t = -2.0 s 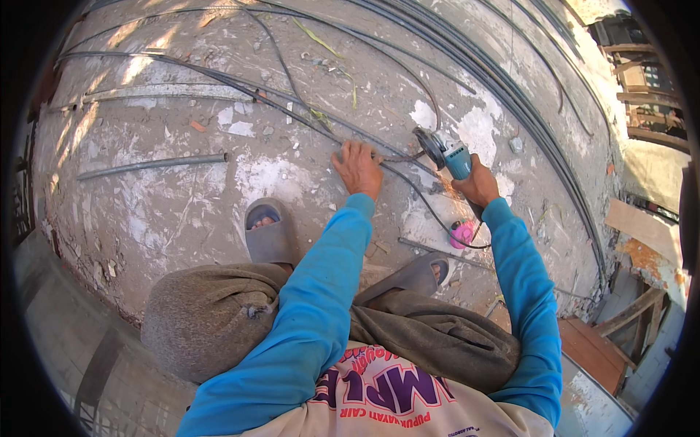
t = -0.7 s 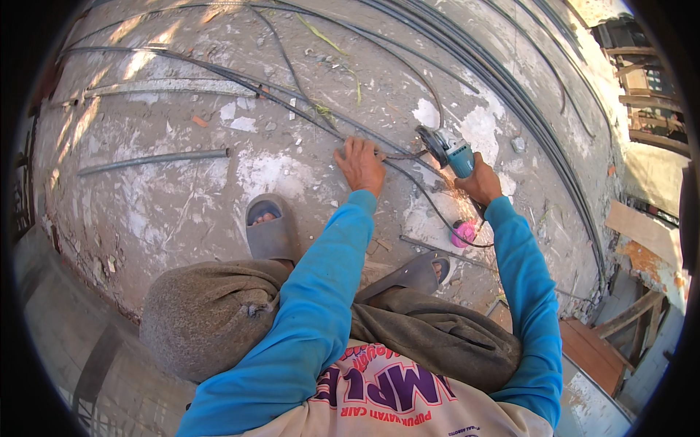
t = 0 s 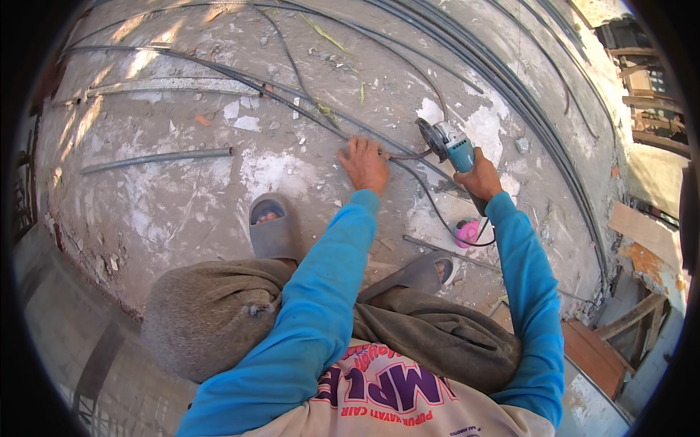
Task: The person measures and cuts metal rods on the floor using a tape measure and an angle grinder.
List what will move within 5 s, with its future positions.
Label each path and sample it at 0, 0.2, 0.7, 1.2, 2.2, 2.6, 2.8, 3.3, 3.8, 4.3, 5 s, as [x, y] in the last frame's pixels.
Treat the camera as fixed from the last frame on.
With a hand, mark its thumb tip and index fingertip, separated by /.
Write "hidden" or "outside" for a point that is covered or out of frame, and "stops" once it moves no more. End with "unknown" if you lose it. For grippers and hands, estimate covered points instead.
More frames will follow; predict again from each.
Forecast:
teal angle grinder: [459, 154] [466, 159] [469, 167] [464, 162] [466, 164] [465, 163] [466, 165] [461, 158] [461, 160] [465, 166] [475, 169]
right hand: [459, 178]/[475, 158] [466, 183]/[480, 163] [467, 190]/[482, 168] [464, 187]/[480, 167] [463, 188]/[480, 166] [465, 187]/[481, 166] [466, 190]/[481, 168] [463, 183]/[478, 160] [462, 185]/[478, 162] [464, 189]/[480, 169] [471, 191]/[486, 170]

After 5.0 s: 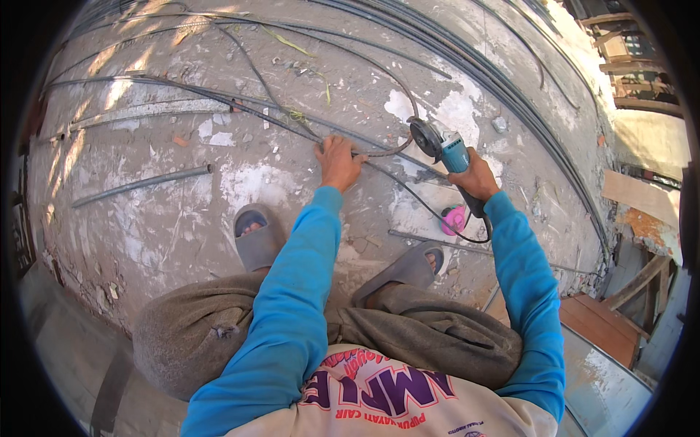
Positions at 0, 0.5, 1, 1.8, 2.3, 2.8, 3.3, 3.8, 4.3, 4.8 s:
teal angle grinder: [454, 155] [450, 156] [456, 158] [480, 170] [481, 174] [493, 186] [504, 231] [484, 253] [487, 245] [486, 248]
long U-bent steel rod: [417, 115] [417, 115] [417, 116] [433, 113] [439, 92] [415, 105] [413, 107] [411, 109] [416, 102] [462, 74]
left hand: [366, 158]/[355, 151] [367, 155]/[358, 149] [366, 156]/[353, 149] [393, 127]/[372, 119] [397, 101]/[375, 97] [364, 125]/[358, 122] [361, 123]/[355, 118] [357, 122]/[349, 118] [360, 127]/[354, 120] [416, 44]/[409, 38]
right hand: [452, 178]/[465, 155] [450, 180]/[463, 156] [451, 180]/[466, 159] [474, 184]/[487, 171] [471, 188]/[484, 176] [485, 195]/[504, 187] [501, 229]/[492, 232] [486, 252]/[472, 248] [492, 246]/[477, 244] [492, 246]/[479, 246]

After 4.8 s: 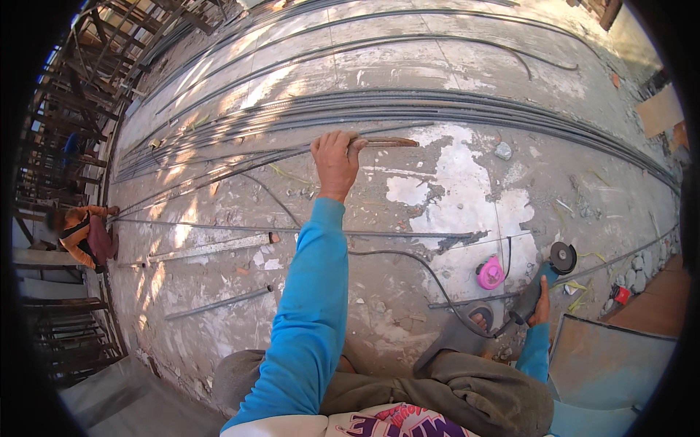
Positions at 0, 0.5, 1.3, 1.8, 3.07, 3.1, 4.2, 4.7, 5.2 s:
teal angle grinder: [542, 280] [544, 278] [539, 272] [541, 287] [493, 250] [485, 245] [351, 300] [358, 304] [358, 305]
long U-bent steel rod: [417, 143] [412, 101] [405, 99] stops
black power cord: [372, 252] [372, 252] [372, 252] [372, 252] [274, 323] [266, 325] [267, 343] stops
left hand: [366, 141]/[359, 139] [337, 99]/[328, 87] [294, 174]/[293, 164] [322, 226]/[320, 212] [282, 318]/[269, 308] [279, 320]/[265, 311] [272, 267]/[272, 265] [285, 185]/[282, 180] [270, 215]/[265, 209]
right hand: [547, 275]/[536, 281] [547, 277]/[534, 283] [540, 270]/[528, 276] [543, 288]/[530, 289] [501, 258]/[494, 256] [494, 255]/[487, 254] [359, 317]/[379, 298] [365, 323]/[383, 303] [377, 325]/[391, 297]

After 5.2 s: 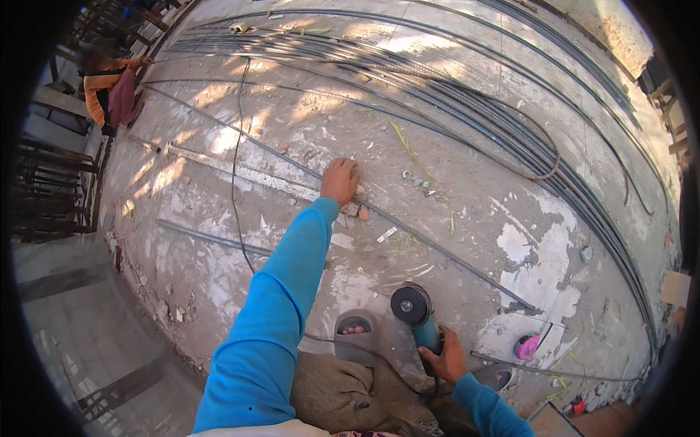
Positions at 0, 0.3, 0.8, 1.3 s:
left hand: [361, 175]/[358, 165] [341, 177]/[339, 168] [339, 169]/[337, 161] [341, 166]/[336, 163]
right hand: [422, 350]/[444, 327] [421, 352]/[444, 327] [522, 209]/[526, 196] [491, 166]/[499, 158]

